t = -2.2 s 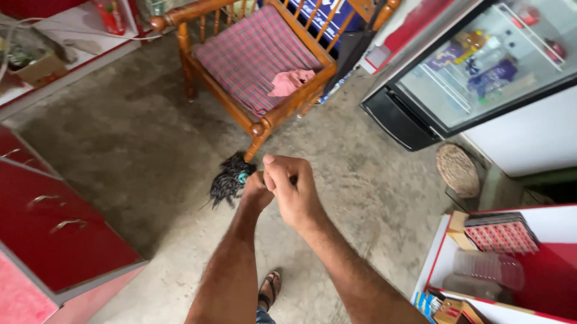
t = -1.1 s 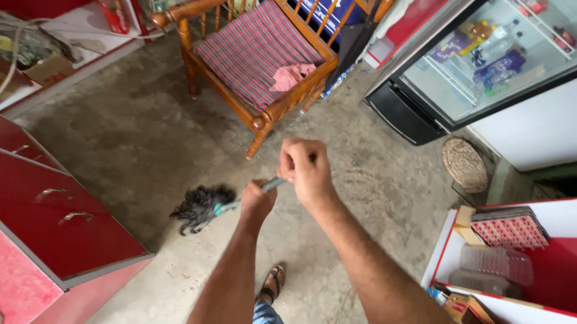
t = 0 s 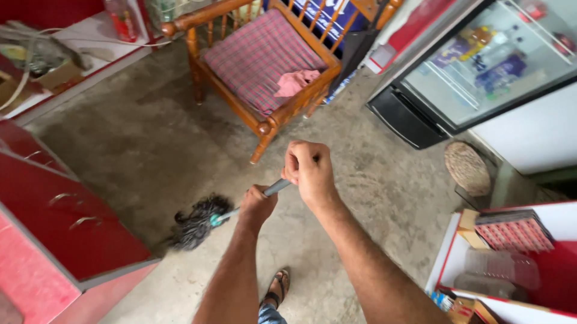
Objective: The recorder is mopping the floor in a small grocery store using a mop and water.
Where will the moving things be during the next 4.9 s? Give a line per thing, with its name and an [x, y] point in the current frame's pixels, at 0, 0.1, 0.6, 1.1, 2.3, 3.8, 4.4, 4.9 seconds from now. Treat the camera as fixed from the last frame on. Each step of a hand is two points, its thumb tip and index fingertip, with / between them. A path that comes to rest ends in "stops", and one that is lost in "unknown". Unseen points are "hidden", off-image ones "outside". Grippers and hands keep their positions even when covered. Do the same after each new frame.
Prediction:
black string mop with grey handle: [245, 206] [260, 199] [273, 199] [280, 208] [323, 230] [271, 249] [361, 230] [323, 248]
left hand: [274, 190]/[272, 191] [286, 189]/[283, 188] [287, 189]/[287, 196] [288, 183]/[299, 188] [351, 228]/[343, 224] [302, 241]/[294, 242] [379, 236]/[373, 238] [354, 242]/[347, 240]
right hand: [293, 145]/[301, 172] [301, 151]/[307, 178] [278, 197]/[288, 210] [296, 193]/[306, 204] [351, 223]/[360, 234] [356, 216]/[355, 238] [434, 233]/[426, 253] [425, 222]/[419, 237]

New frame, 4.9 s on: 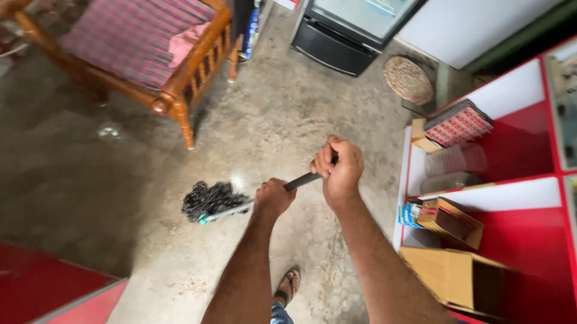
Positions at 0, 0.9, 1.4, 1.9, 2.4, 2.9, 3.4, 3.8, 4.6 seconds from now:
black string mop with grey handle: [255, 202] [237, 198] [199, 253] [165, 297] [169, 291] [145, 300] [184, 271] [180, 275] [235, 277]
left hand: [296, 187]/[291, 188] [272, 184]/[268, 187] [236, 220]/[233, 222] [222, 255]/[219, 239] [224, 256]/[219, 256] [205, 260]/[201, 262] [240, 255]/[234, 259] [231, 268]/[226, 266] [276, 287]/[271, 283]
right hand: [334, 142]/[332, 160] [280, 155]/[285, 179] [237, 199]/[248, 226] [151, 322]/[163, 309] [171, 300]/[183, 293] [186, 272]/[177, 287] [197, 281]/[198, 323] [177, 297]/outside [245, 309]/outside

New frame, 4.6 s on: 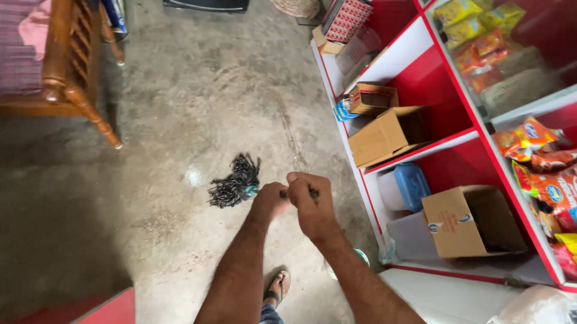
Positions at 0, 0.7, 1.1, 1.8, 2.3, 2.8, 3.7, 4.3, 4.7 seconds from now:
black string mop with grey handle: [263, 192] [239, 190] [286, 178] [327, 139] [302, 118] [347, 103] [364, 111] [360, 117] [367, 116]
left hand: [294, 195]/[288, 197] [260, 184]/[256, 190] [294, 175]/[289, 182] [332, 157]/[329, 157] [310, 137]/[309, 142] [352, 130]/[348, 130] [368, 135]/[359, 135] [367, 141]/[364, 142] [365, 135]/[359, 141]
right hand: [290, 178]/[296, 198] [275, 158]/[276, 173] [336, 154]/[341, 174] [376, 118]/[375, 137] [371, 101]/[367, 114] [387, 99]/[385, 113] [400, 99]/[394, 110] [447, 110]/[436, 124] [420, 103]/[413, 117]

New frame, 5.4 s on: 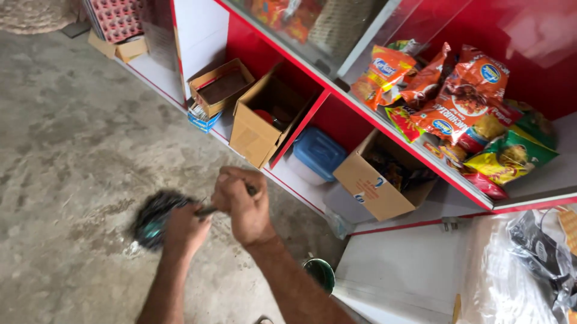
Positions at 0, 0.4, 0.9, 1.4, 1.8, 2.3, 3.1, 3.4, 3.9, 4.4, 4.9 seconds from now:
black string mop with grey handle: [183, 219] [214, 221] [272, 213] [200, 282] [201, 308] outside outside outside outside outside outside
left hand: [209, 212]/[204, 215] [240, 207]/[234, 217] [293, 211]/[288, 214] [226, 255]/[220, 257] [228, 272]/[221, 277] [228, 323]/outside outside outside outside outside outside
right hand: [224, 177]/[222, 194] [261, 182]/[256, 202] [327, 197]/[319, 213] [219, 255]/[223, 280] [233, 297]/[230, 311] outside outside unknown

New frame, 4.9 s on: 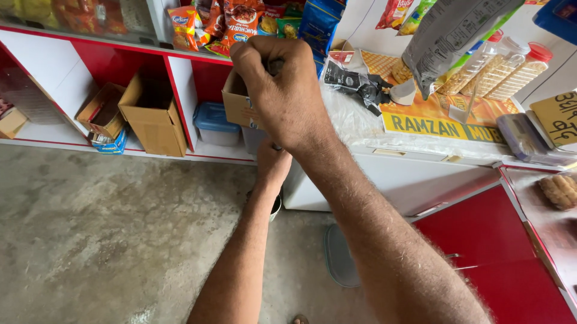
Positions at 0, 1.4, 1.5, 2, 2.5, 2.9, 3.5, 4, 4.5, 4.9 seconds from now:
black string mop with grey handle: [276, 148] [280, 132] [279, 131] [268, 163] [268, 175] [272, 177] [275, 179] [277, 180] [278, 176] [282, 172]
left hand: [295, 136]/[292, 150] [300, 118]/[292, 143] [299, 119]/[291, 143] [290, 158]/[283, 158] [287, 173]/[283, 168] [288, 174]/[284, 168] [289, 179]/[284, 170] [290, 177]/[286, 174] [292, 176]/[287, 168] [297, 172]/[293, 169]
right hand: [238, 49]/[239, 82] outside/[244, 10] outside/[249, 27] [258, 114]/[261, 133] [260, 145]/[266, 160] [263, 150]/[268, 165] [267, 155]/[271, 166] [269, 157]/[273, 168] [268, 151]/[275, 166] [271, 147]/[275, 161]

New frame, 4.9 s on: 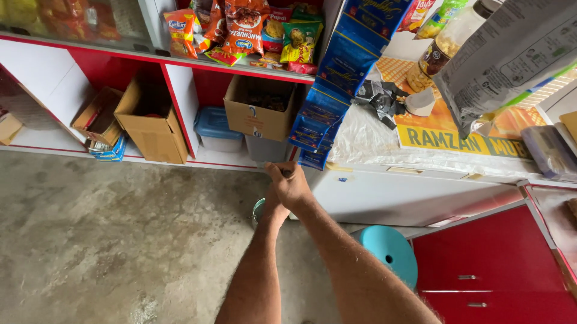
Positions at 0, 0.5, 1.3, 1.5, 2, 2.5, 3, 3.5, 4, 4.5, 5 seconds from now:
black string mop with grey handle: [280, 189] [296, 190] [306, 192] [310, 198] [322, 219] [340, 262] [366, 318] outside outside outside outside
small green and white bucket: [264, 212] [273, 216] [293, 229] [297, 236] [305, 258] [317, 299] outside outside outside outside outside
left hand: [297, 186]/[292, 183] [307, 182]/[300, 179] [315, 186]/[308, 183] [319, 192]/[311, 186] [329, 212]/[320, 209] [344, 252]/[333, 251] [362, 294]/[349, 293] outside outside outside outside
right hand: [269, 166]/[273, 180] [292, 169]/[288, 173] [302, 174]/[308, 186] [304, 180]/[309, 190] [322, 207]/[317, 212] [344, 256]/[353, 271] outside outside outside outside outside

